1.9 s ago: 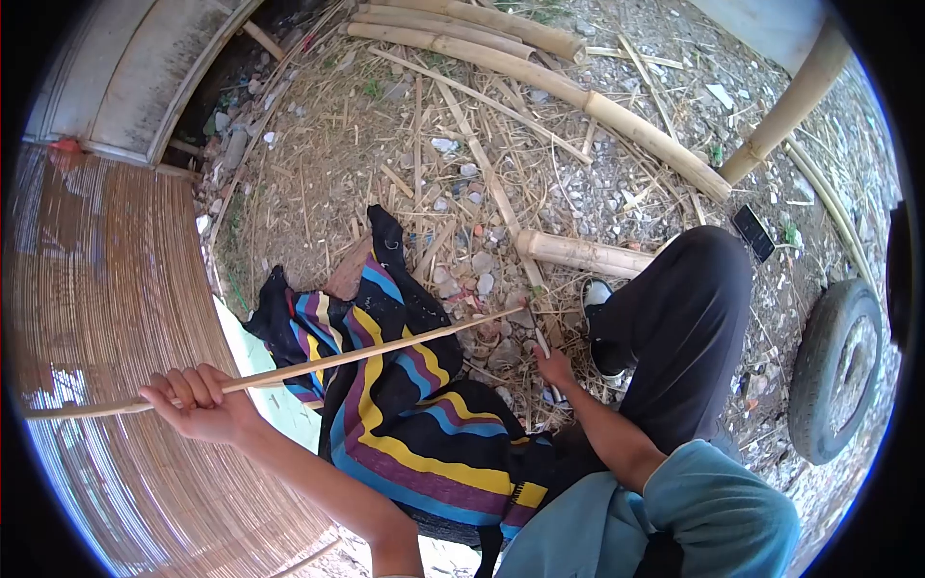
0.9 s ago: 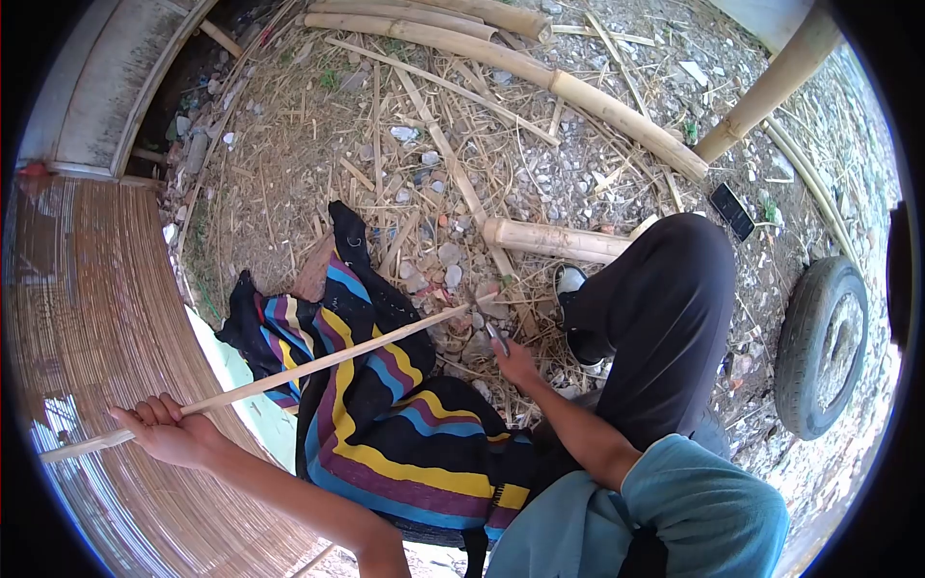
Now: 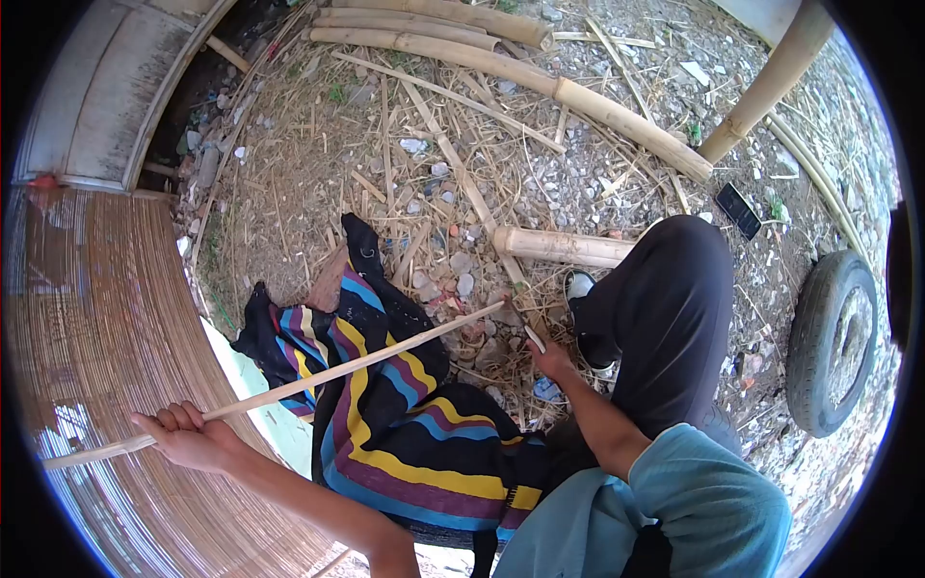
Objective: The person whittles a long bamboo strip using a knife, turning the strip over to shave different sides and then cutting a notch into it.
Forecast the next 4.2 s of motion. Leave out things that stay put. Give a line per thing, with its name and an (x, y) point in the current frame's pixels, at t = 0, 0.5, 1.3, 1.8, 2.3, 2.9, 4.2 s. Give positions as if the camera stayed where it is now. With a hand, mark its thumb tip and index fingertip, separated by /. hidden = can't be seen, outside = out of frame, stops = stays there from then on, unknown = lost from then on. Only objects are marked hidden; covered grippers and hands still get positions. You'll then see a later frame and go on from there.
knife with a metal handle: (530, 334) (500, 329) (495, 335) (487, 328) (483, 331) (486, 335) (518, 330)
left hand: (134, 412)/(147, 406) (140, 433)/(147, 419) (130, 427)/(154, 429) (135, 425)/(150, 419) (130, 426)/(156, 429) (144, 409)/(156, 417) (137, 438)/(158, 442)
right hand: (528, 335)/(540, 348) (496, 328)/(503, 340) (499, 341)/(504, 355) (490, 334)/(496, 340) (487, 338)/(497, 346) (492, 344)/(500, 351) (514, 325)/(518, 349)

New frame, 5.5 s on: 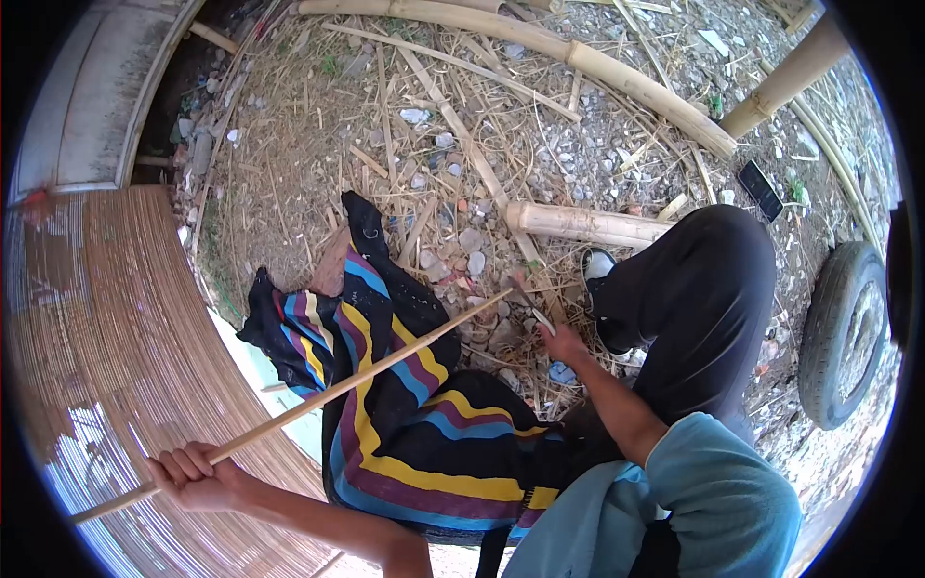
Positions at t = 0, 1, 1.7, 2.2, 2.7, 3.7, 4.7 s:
long bamboo strip: (301, 410) (295, 413) (216, 456) (222, 462) (241, 465) (253, 453) (243, 441)
knife with a metal handle: (539, 316) (537, 311) (495, 317) (361, 422) (449, 378) (456, 369) (506, 325)
left hand: (149, 456)/(173, 478) (150, 469)/(171, 483) (153, 476)/(173, 444) (155, 485)/(185, 464) (161, 503)/(196, 482) (160, 493)/(190, 473) (162, 482)/(192, 466)
right hand: (535, 316)/(542, 328) (532, 314)/(547, 330) (488, 331)/(502, 324) (397, 456)/(408, 434) (468, 402)/(481, 393) (470, 388)/(481, 374) (505, 337)/(510, 353)

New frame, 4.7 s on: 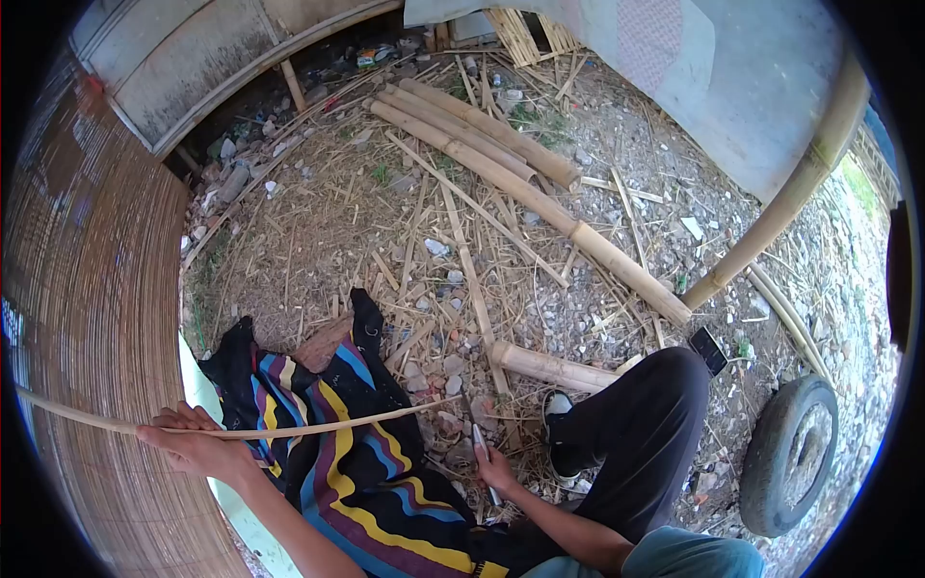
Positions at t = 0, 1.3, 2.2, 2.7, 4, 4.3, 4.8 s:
long bamboo strip: (253, 435) (273, 437) (287, 436) (280, 435) (265, 443) (271, 438) (270, 437)
knife with a metal handle: (477, 433) (494, 438) (493, 437) (446, 439) (493, 434) (424, 435) (432, 436)
right hand: (476, 442)/(475, 458) (493, 440)/(491, 460) (493, 440)/(501, 451) (454, 451)/(462, 448) (488, 437)/(492, 456) (435, 449)/(442, 456) (441, 448)/(446, 457)

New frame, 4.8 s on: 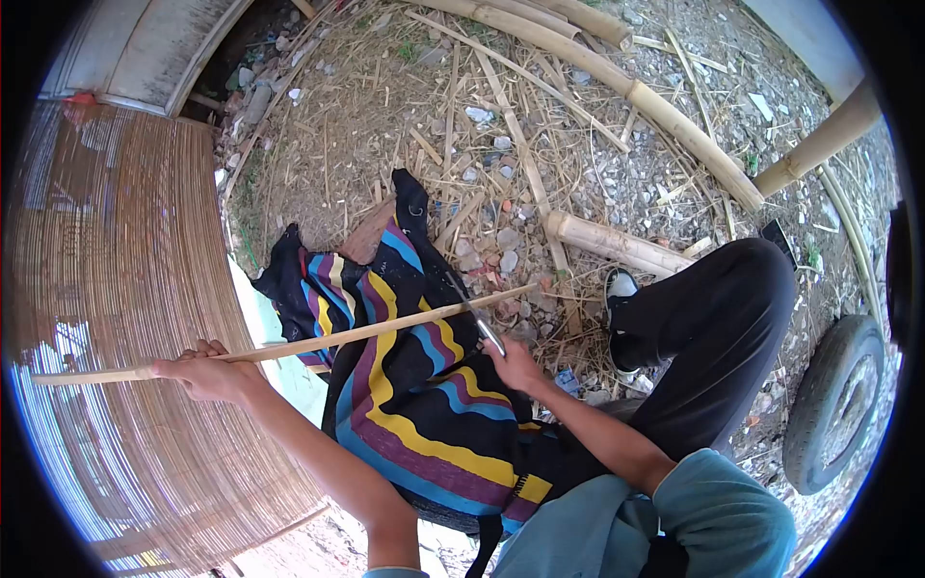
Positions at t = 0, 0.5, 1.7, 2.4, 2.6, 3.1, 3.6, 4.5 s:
knife with a metal handle: (481, 322) (496, 322) (527, 315) (535, 315) (487, 317) (551, 317) (491, 321) (513, 314)
left hand: (150, 368)/(189, 359) (154, 361)/(184, 342) (155, 378)/(196, 376) (152, 371)/(192, 369) (153, 373)/(195, 371) (153, 367)/(195, 367) (160, 355)/(176, 334) (165, 365)/(192, 362)
right hand: (491, 336)/(497, 345) (497, 329)/(502, 344) (529, 324)/(539, 336) (532, 322)/(541, 333) (496, 330)/(503, 333) (545, 321)/(553, 340) (496, 332)/(501, 337) (517, 324)/(524, 339)

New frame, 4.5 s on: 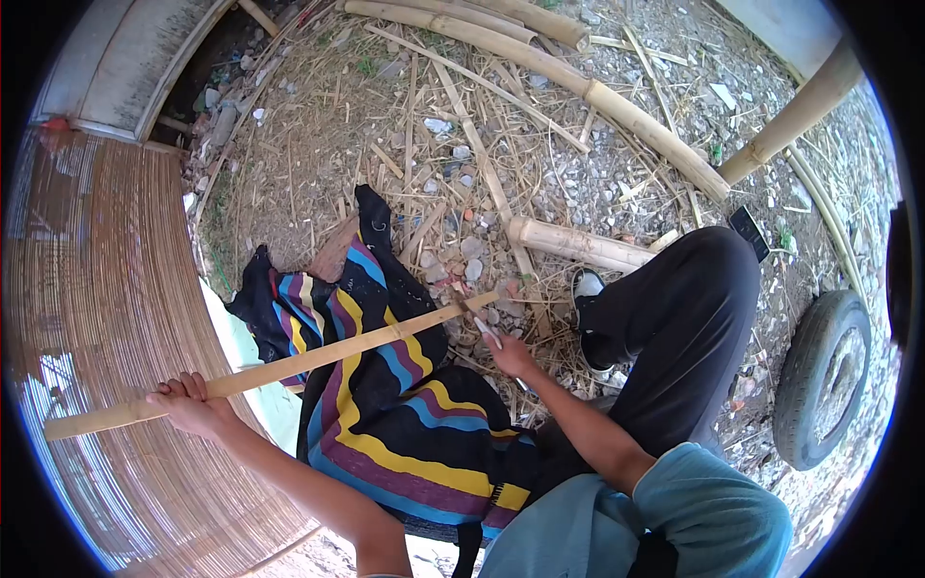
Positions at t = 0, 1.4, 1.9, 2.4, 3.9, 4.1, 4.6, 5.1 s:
long bamboo strip: (275, 370) (257, 350) (366, 268) (355, 272) (333, 268) (319, 274) (172, 258) (164, 340)
knife with a metal handle: (480, 322) (481, 330) (481, 325) (459, 407) (440, 401) (477, 387) (557, 275) (565, 275)
left hand: (145, 392)/(169, 388) (217, 323)/(230, 312) (408, 298)/(426, 293) (364, 297)/(380, 295) (344, 295)/(355, 278) (319, 283)/(342, 278) (304, 294)/(295, 299) (161, 306)/(188, 314)
right hand: (485, 332)/(493, 346) (498, 390)/(484, 369) (460, 386)/(472, 368) (491, 429)/(501, 390) (468, 409)/(465, 366) (497, 415)/(501, 380) (572, 304)/(560, 322) (582, 290)/(565, 320)

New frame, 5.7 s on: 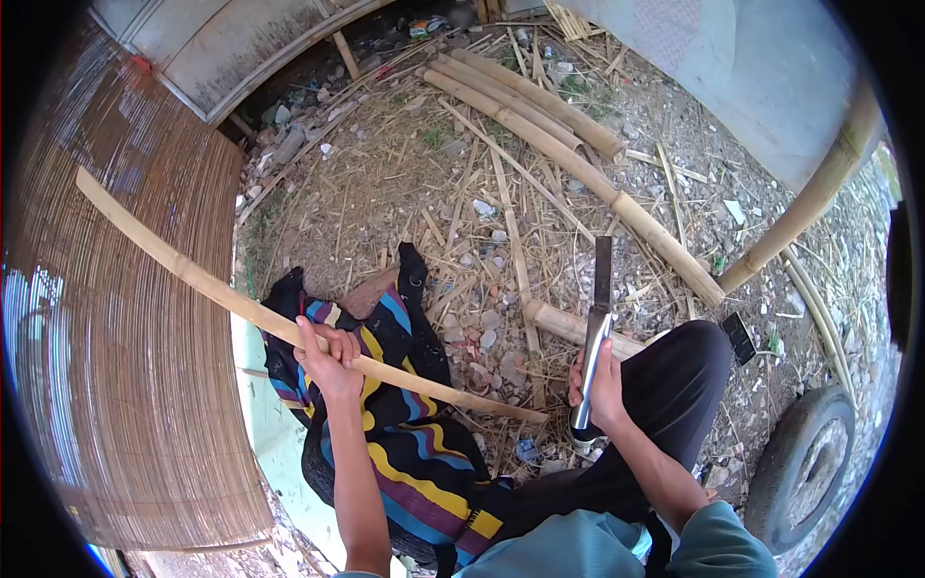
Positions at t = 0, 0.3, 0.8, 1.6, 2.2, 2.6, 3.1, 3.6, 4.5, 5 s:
long bamboo strip: (293, 334) (267, 344) (301, 363) (276, 411) (276, 419) (287, 402) (292, 389) (299, 384) (308, 363) (313, 377)
knife with a metal handle: (597, 321) (594, 321) (590, 320) (544, 341) (475, 391) (486, 393) (491, 393) (490, 386) (522, 396) (513, 388)
left hand: (294, 314)/(327, 332) (265, 316)/(298, 339) (329, 330)/(348, 355) (284, 396)/(293, 405) (283, 388)/(292, 403) (289, 392)/(316, 398) (273, 374)/(301, 388) (275, 381)/(319, 399) (267, 350)/(314, 369) (245, 373)/(310, 384)

